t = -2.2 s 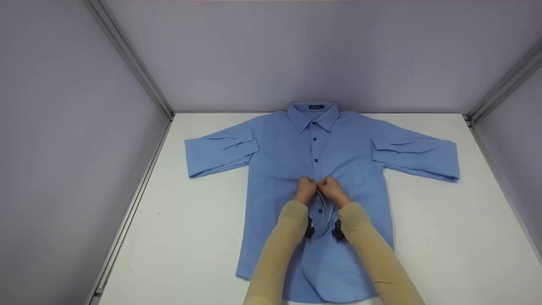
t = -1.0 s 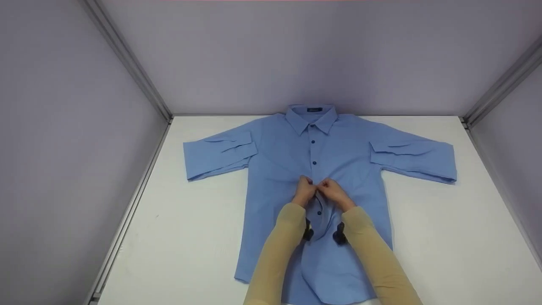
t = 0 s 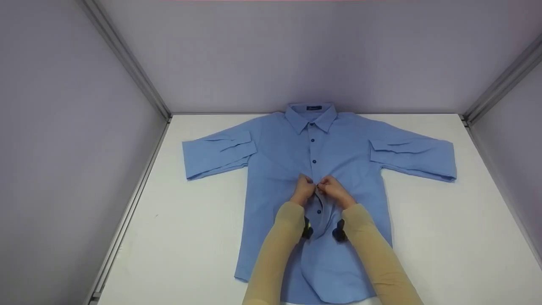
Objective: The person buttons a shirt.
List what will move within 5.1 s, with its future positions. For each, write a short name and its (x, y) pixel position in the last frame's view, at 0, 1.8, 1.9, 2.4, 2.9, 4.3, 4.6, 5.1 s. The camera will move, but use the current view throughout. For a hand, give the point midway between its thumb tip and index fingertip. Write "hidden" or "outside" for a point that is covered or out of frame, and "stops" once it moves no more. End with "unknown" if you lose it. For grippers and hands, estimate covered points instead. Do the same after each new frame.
right hand: (319, 185) (322, 214) (321, 215) (319, 210) (321, 213) (317, 214) stops

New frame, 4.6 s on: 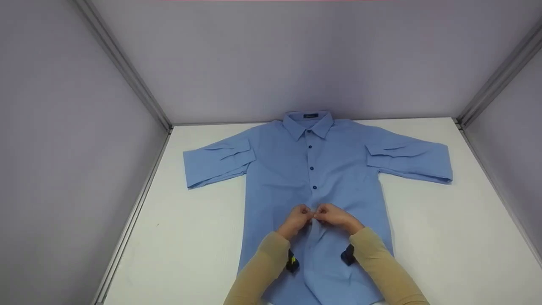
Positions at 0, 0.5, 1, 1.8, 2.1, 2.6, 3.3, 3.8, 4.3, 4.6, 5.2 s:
right hand: (317, 218) (315, 217) (313, 218) (339, 199) (365, 180) (372, 181) (388, 220) (393, 231) (394, 244) (396, 251) (362, 233)

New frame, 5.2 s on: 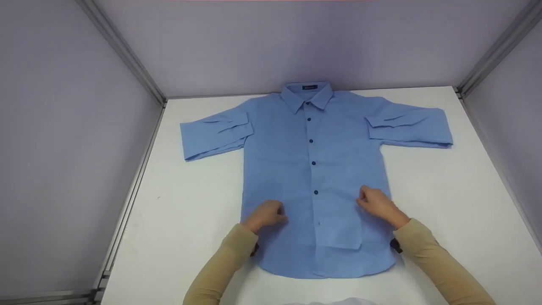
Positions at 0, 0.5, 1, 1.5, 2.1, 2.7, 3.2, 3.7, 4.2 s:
left hand: (282, 219) (314, 217) (317, 215) (313, 223) (312, 223) (314, 225) (313, 219) (310, 216) (308, 219)
right hand: (359, 201) (322, 224) (323, 222) (323, 219) (320, 219) (320, 220) (316, 220) (315, 217) (319, 220)

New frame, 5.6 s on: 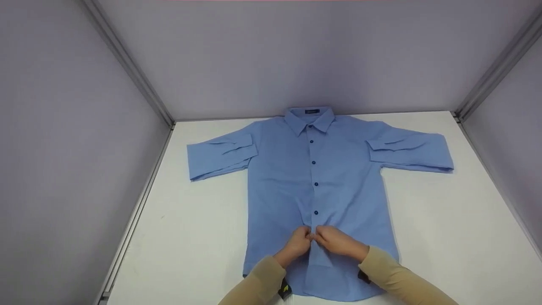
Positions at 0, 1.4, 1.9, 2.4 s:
left hand: (307, 237) (306, 281) (260, 227) (256, 227)
right hand: (315, 239) (359, 246) (375, 246) unknown

